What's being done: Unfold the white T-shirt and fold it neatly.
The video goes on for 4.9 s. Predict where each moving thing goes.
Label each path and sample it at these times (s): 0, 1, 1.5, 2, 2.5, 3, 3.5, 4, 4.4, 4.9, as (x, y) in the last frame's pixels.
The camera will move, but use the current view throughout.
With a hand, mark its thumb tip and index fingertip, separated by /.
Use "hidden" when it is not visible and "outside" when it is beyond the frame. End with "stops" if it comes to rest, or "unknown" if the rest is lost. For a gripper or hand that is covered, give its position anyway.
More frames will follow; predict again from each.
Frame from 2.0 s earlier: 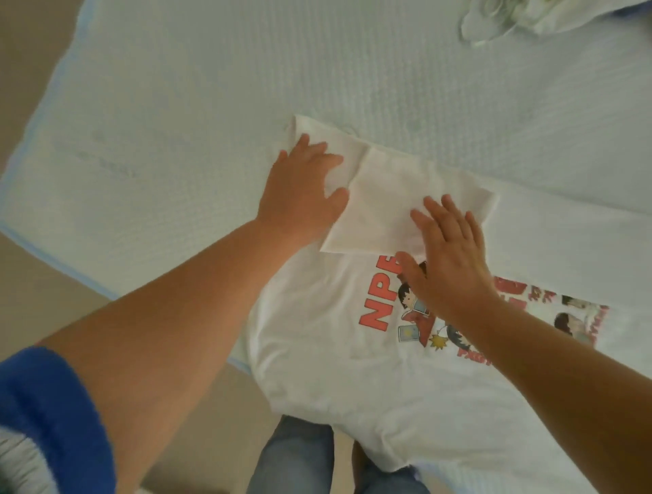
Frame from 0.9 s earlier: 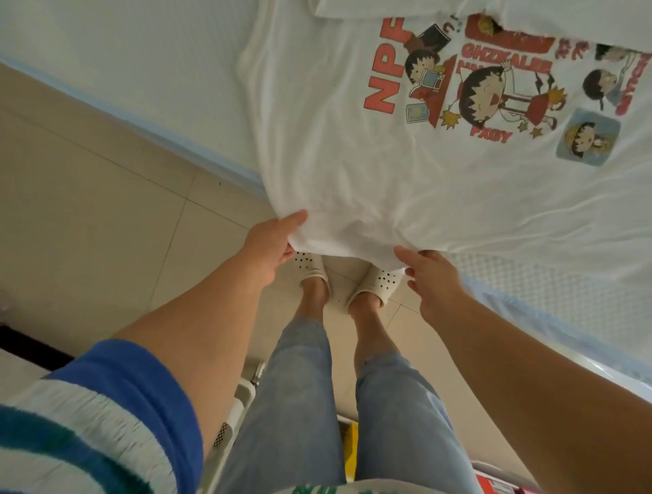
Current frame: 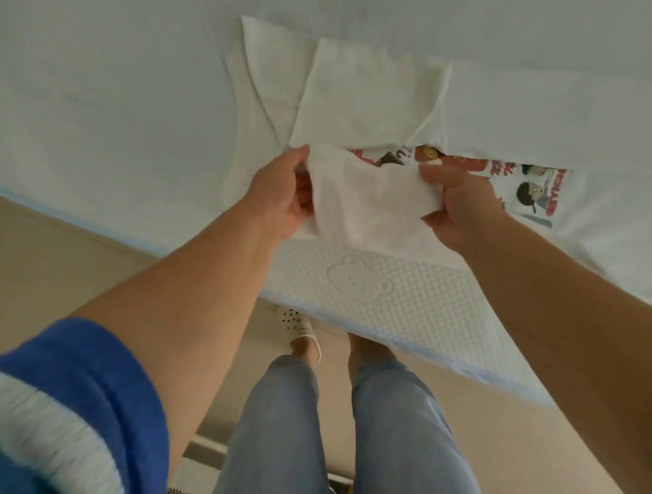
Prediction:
white T-shirt with cartoon print: (448, 163) (426, 161) (413, 160) (481, 170) (523, 181) (547, 177) (525, 166) (532, 165) (521, 167) (528, 169)
left hand: (315, 152)/(322, 160) (260, 221)/(251, 228) (238, 221)/(225, 225) (400, 224)/(400, 221) (491, 232)/(487, 205) (511, 230)/(509, 227) (506, 194)/(489, 182) (466, 174)/(446, 173) (469, 170)/(449, 164) (531, 235)/(534, 198)
right hand: (411, 170)/(418, 163) (396, 263)/(404, 237) (404, 263)/(401, 252) (498, 310)/(505, 292) (626, 310)/(646, 277) outside outside outside outside outside

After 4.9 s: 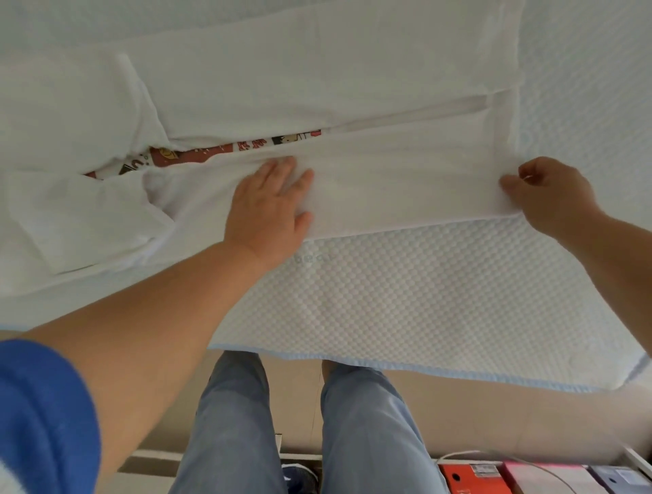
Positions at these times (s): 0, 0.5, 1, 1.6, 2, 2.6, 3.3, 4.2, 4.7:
white T-shirt with cartoon print: (275, 138) (255, 140) (213, 150) (157, 153) (158, 141) (121, 138) (92, 169) (137, 153) (131, 135)
left hand: (308, 209)/(306, 165) (252, 196)/(245, 166) (18, 195)/(13, 219) (33, 232)/(39, 234) (28, 205)/(18, 175) outside outside (83, 222)/(33, 173) (41, 207)/outside
right hand: (502, 172)/(510, 178) (406, 198)/(413, 177) (168, 185)/(190, 194) (147, 199)/(166, 195) (137, 180)/(144, 170) (117, 200)/(120, 171) (151, 255)/(153, 249) (114, 222)/(112, 167) (114, 210)/(117, 145)

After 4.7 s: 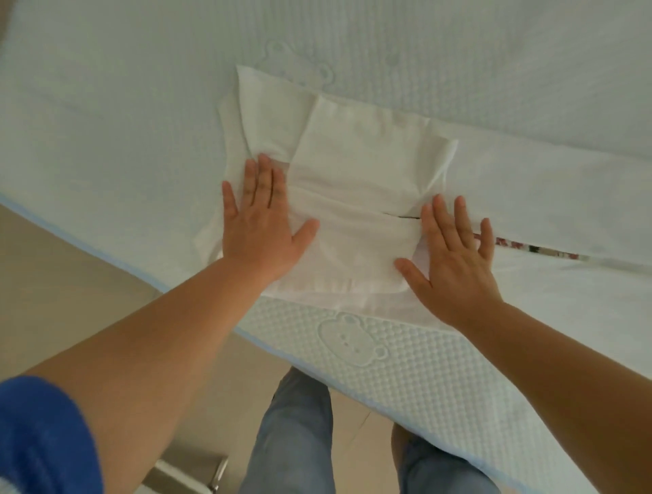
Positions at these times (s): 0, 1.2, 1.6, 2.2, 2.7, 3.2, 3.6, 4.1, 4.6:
white T-shirt with cartoon print: (448, 199) (551, 253) (527, 250) (516, 234) (432, 203) (407, 212) (421, 214) (432, 221) (422, 218)
left hand: (313, 217)/(272, 159) (535, 259)/(499, 250) (569, 251)/(558, 243) (578, 245)/(590, 257) (448, 171)/(464, 209) (440, 221)/(435, 202) (428, 212)/(422, 205) (475, 281)/(474, 224) (437, 246)/(439, 193)
right hand: (397, 255)/(427, 199) outside outside outside (439, 210)/(466, 178) (488, 347)/(508, 298) (491, 356)/(490, 323) (527, 356)/(566, 312) (573, 261)/(572, 268)

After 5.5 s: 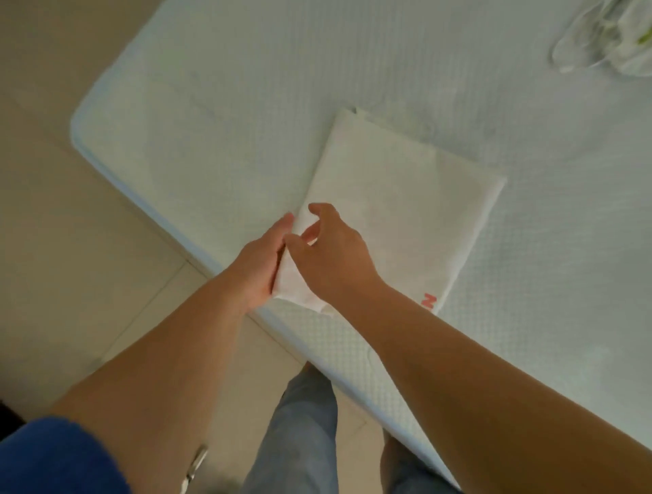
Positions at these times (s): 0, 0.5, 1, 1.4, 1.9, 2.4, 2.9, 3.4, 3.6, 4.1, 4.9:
white T-shirt with cartoon print: (392, 214) (386, 219) (389, 226) (391, 222) (391, 222) (387, 227) (412, 216) (416, 186) (365, 177) (365, 179) outside
left hand: (295, 211)/(320, 238) (299, 236)/(299, 242) (325, 192)/(323, 199) (361, 245)/(336, 194) (321, 277)/(285, 231) (303, 268)/(298, 276) (337, 224)/(350, 232) (265, 105)/(272, 124) (288, 142)/(278, 149) (294, 187)/(289, 183) outside
right hand: (292, 226)/(310, 195) (385, 283)/(413, 241) (442, 254)/(435, 264) (436, 219)/(473, 178) (378, 317)/(397, 266) (358, 326)/(369, 264) (383, 279)/(368, 253) (537, 151)/(490, 154) (458, 205)/(453, 212) (432, 195)/(449, 211) (413, 22)/(418, 7)

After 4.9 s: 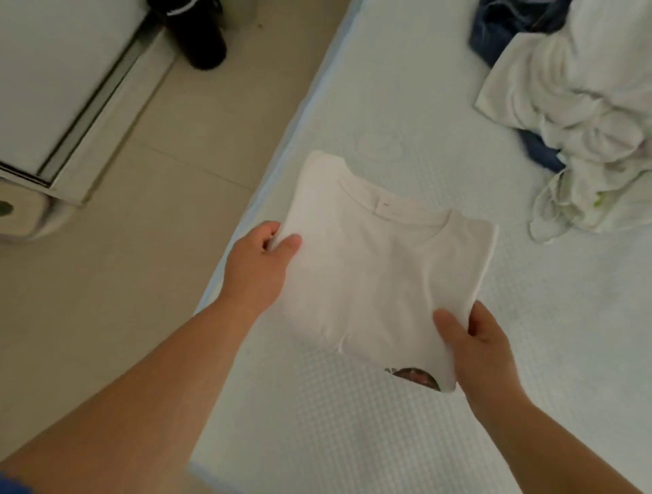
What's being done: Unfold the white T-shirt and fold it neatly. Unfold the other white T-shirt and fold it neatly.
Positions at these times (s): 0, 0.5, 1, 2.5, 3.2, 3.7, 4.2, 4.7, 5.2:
white T-shirt with cartoon print: (377, 280) (366, 172) (382, 168) stops
plain white T-shirt: (586, 81) (586, 81) (586, 81) outside hidden hidden hidden hidden hidden
left hand: (297, 229)/(293, 234) (300, 181)/(291, 169) (338, 218)/(334, 199) (530, 251)/(502, 207) unknown
right hand: (434, 303)/(435, 296) (418, 213)/(429, 210) (436, 248)/(441, 240) outside unknown

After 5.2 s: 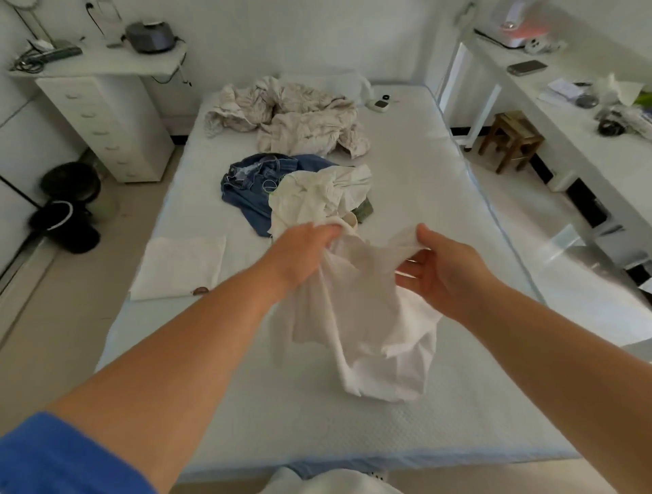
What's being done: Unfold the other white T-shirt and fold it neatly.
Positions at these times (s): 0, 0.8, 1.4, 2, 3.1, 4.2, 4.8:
plain white T-shirt: (362, 311) (346, 300) (388, 276) (413, 258) outside (318, 340) (282, 331)
left hand: (347, 225)/(351, 245) (276, 211)/(280, 221) (265, 191)/(250, 192) (259, 137)/(245, 157) (566, 154)/(559, 161) (253, 361)/(242, 378) (206, 337)/(206, 340)
right hand: (410, 227)/(392, 238) (444, 241)/(439, 237) (539, 158)/(533, 156) (560, 178)/(539, 177) outside (280, 285)/(277, 280) (243, 272)/(245, 266)

